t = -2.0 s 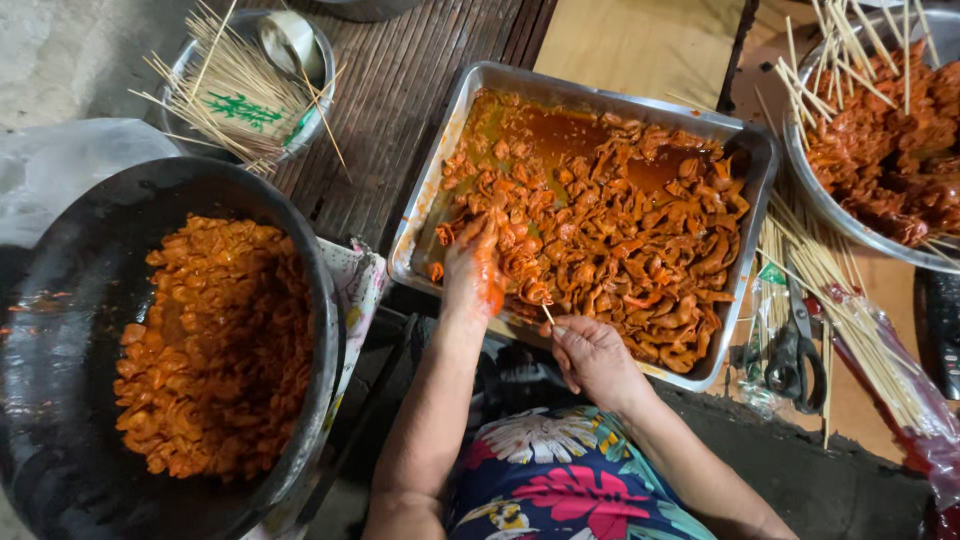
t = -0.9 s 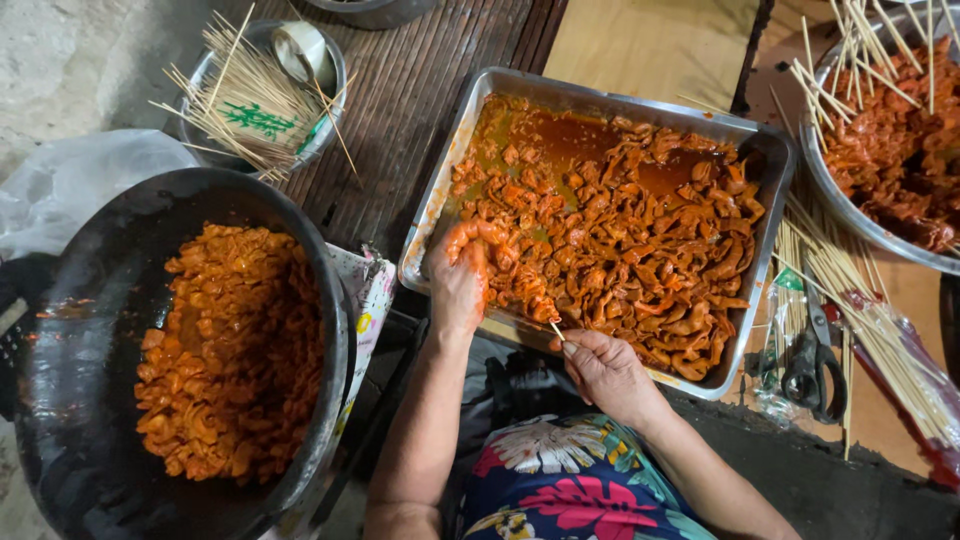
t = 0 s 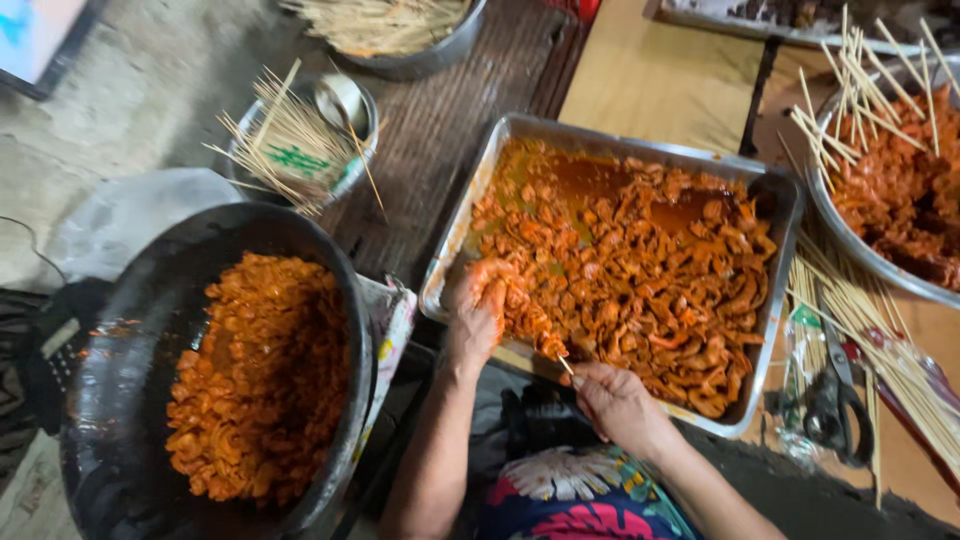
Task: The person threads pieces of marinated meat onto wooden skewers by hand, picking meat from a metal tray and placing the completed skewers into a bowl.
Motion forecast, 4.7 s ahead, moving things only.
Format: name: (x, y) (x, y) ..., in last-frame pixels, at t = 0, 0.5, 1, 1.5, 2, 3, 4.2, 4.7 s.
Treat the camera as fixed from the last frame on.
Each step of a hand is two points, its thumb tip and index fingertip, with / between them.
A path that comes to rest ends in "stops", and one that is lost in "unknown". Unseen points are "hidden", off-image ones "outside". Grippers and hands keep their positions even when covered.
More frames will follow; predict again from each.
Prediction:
wooden skewer loaded with marinated meat: (523, 315) (523, 309) (535, 313) (703, 255) outside outside stops
left hand: (501, 279)/(509, 267) (493, 277)/(490, 254) (521, 278)/(528, 280) (569, 290)/(568, 264) (561, 315)/(552, 297) (557, 301)/(545, 290) (537, 286)/(524, 279) (539, 289)/(526, 283)
right hand: (580, 380)/(563, 389) (569, 383)/(566, 385) (568, 370)/(555, 376) (725, 375)/(710, 382) outside (870, 340)/(872, 332) (883, 310)/(885, 315) (903, 308)/(904, 313)

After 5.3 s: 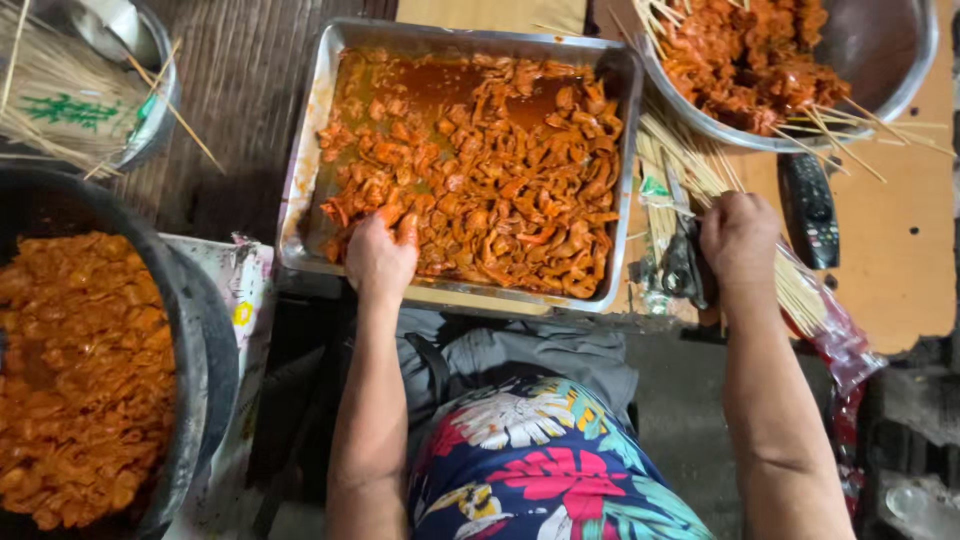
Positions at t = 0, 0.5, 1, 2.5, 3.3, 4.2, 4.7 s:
pair of wooden skewers: hidden (707, 97) (608, 332) (605, 243) (583, 243) (655, 239) (675, 249)
left hand: (413, 212)/(399, 204) (409, 203)/(391, 202) (413, 203)/(398, 207) (432, 222)/(427, 207) (458, 196)/(471, 196) (492, 226)/(494, 205) (540, 184)/(551, 185)
right hand: (720, 202)/(720, 209) (719, 177)/(704, 170) (635, 285)/(620, 289) (618, 315)/(611, 300) (604, 318)/(597, 304) (661, 317)/(659, 301) (673, 319)/(673, 304)

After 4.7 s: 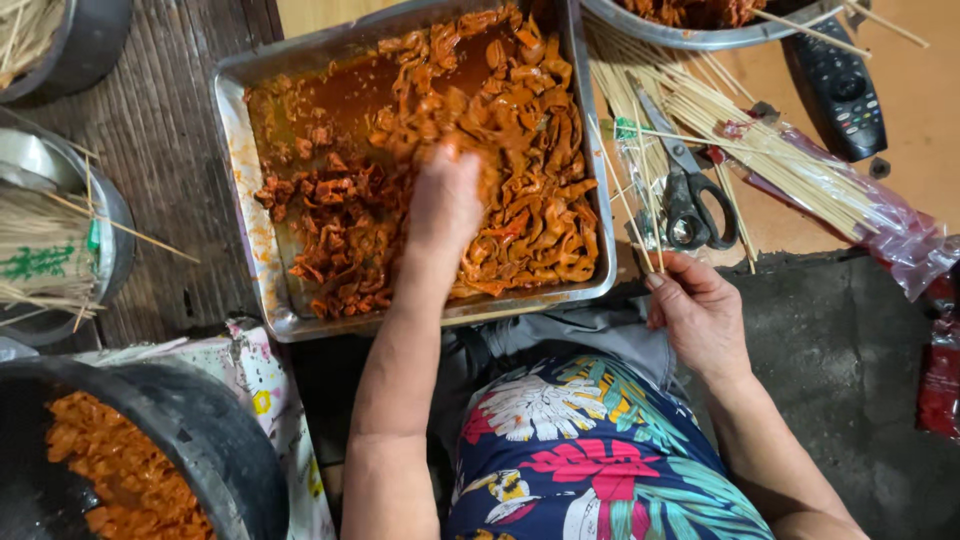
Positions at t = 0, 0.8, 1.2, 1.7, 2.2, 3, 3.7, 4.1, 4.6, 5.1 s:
pair of wooden skewers: (638, 195) (621, 195) (621, 196) (630, 196) (616, 200) (613, 198) (634, 201) (605, 202) (549, 214) (493, 228)
left hand: (461, 174)/(474, 170) (479, 151)/(494, 141) (449, 151)/(457, 166) (477, 141)/(486, 151) (480, 140)/(494, 125) (470, 162)/(484, 151) (515, 120)/(522, 109) (499, 138)/(498, 133) (485, 160)/(488, 134) (429, 231)/(426, 195)
right hand: (653, 279)/(651, 260) (646, 279)/(644, 262) (647, 280)/(642, 264) (648, 279)/(643, 263) (641, 283)/(634, 268) (639, 281)/(633, 266) (657, 282)/(652, 265) (630, 282)/(624, 267) (586, 289)/(580, 276) (542, 294)/(536, 287)

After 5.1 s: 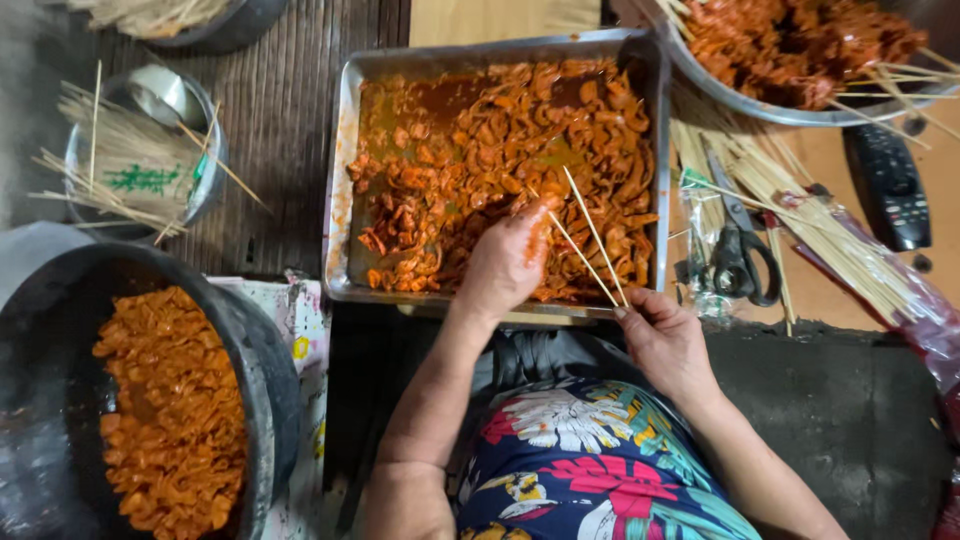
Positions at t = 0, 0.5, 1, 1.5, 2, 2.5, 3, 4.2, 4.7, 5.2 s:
pair of wooden skewers: (586, 245) (557, 230) (502, 241) (493, 247) (490, 259) (493, 225) (489, 257) (656, 208) (703, 205) (628, 213)
piece of orange marinated meat: hidden hidden (409, 177) (415, 200) (415, 226) (423, 226) (430, 227) (648, 229) (687, 223) (621, 229)
left hand: (539, 229)/(548, 196) (403, 152)/(404, 146) (408, 173)/(406, 151) (392, 188)/(392, 175) (416, 220)/(421, 203) (392, 216)/(398, 197) (405, 216)/(410, 200) (594, 173)/(599, 144) (603, 145)/(610, 132) (559, 189)/(560, 162)
right hand: (620, 312)/(614, 305) (593, 301)/(591, 289) (545, 303)/(538, 298) (536, 307)/(529, 299) (537, 311)/(529, 306) (534, 296)/(530, 296) (532, 308)/(524, 301) (667, 286)/(660, 280) (707, 285)/(703, 277) (646, 288)/(642, 278)

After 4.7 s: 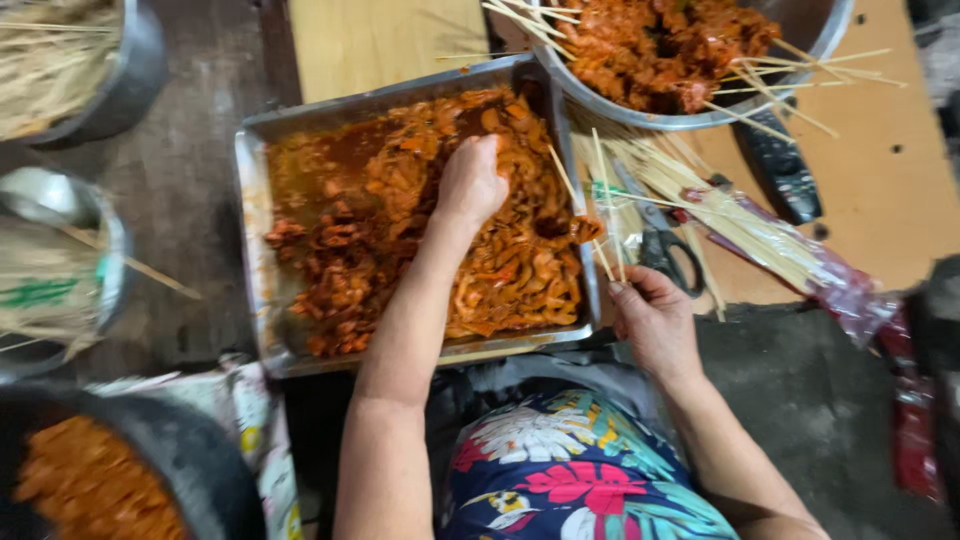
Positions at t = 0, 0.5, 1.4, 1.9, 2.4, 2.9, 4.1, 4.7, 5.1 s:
pair of wooden skewers: (595, 210) (526, 234) (449, 270) (450, 270) (465, 251) (466, 253) (419, 285) (396, 279) (408, 272)
piece of orange marinated meat: (585, 229) (523, 250) (452, 289) (451, 285) (467, 266) (467, 269) (422, 302) (394, 295) (411, 286)
left hand: (493, 168)/(497, 154) (457, 221)/(454, 193) (364, 245)/(360, 214) (374, 255)/(356, 232) (336, 222)/(318, 194) (328, 194)/(327, 188) (315, 253)/(309, 236) (318, 263)/(317, 242) (346, 270)/(357, 261)
right hand: (616, 286)/(611, 278) (560, 302)/(554, 293) (501, 331)/(495, 323) (496, 328)/(490, 323) (510, 310)/(504, 304) (513, 314)/(508, 307) (478, 340)/(474, 336) (449, 332)/(442, 329) (458, 323)/(450, 318)

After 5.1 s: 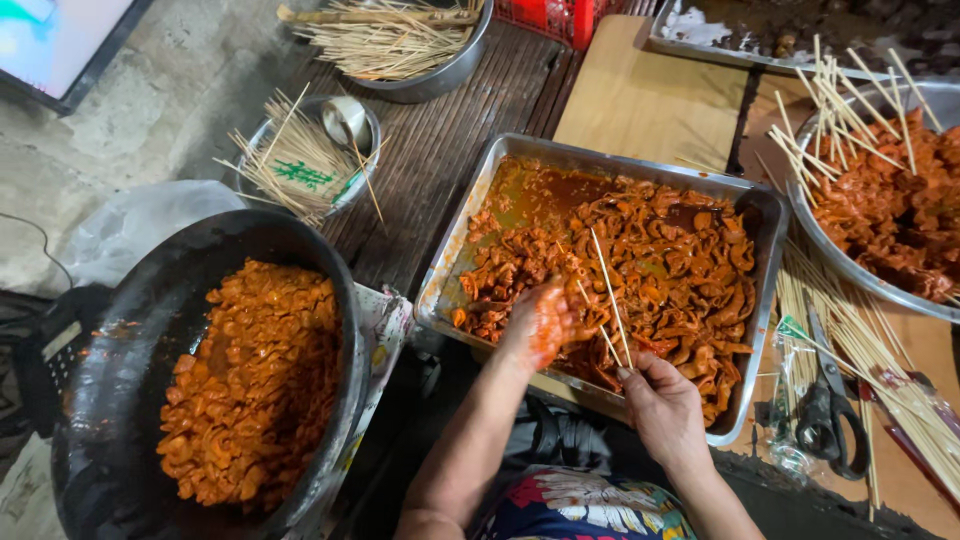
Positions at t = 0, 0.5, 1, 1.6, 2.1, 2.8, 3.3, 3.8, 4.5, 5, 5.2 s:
pair of wooden skewers: (603, 306) (590, 325) (597, 321) (587, 336) (601, 336) (585, 322) (717, 326) (752, 341) (742, 354) (656, 325) (629, 334)
piece of orange marinated meat: (598, 318) (584, 337) (587, 333) (584, 347) (593, 347) (575, 335) (707, 341) (739, 352) (730, 366) (650, 344) (621, 351)
piece of orange marinated meat: hidden hidden hidden hidden hidden hidden hidden hidden (661, 278) (583, 261) (574, 266)
left hand: (553, 280)/(562, 278) (535, 256)/(536, 249) (533, 264)/(542, 251) (528, 284)/(546, 260) (552, 298)/(572, 272) (548, 270)/(551, 265) (642, 251)/(643, 241) (659, 263)/(657, 268) (670, 285)/(667, 283) (583, 258)/(584, 245) (568, 265)/(572, 249)
right hand: (623, 368)/(616, 361) (614, 388)/(608, 380) (618, 386)/(612, 379) (627, 400)/(617, 392) (629, 398)/(621, 393) (609, 386)/(605, 388) (725, 399)/(715, 392) (753, 415)/(753, 412) (747, 431)/(743, 421) (680, 410)/(670, 407) (655, 409)/(645, 403)

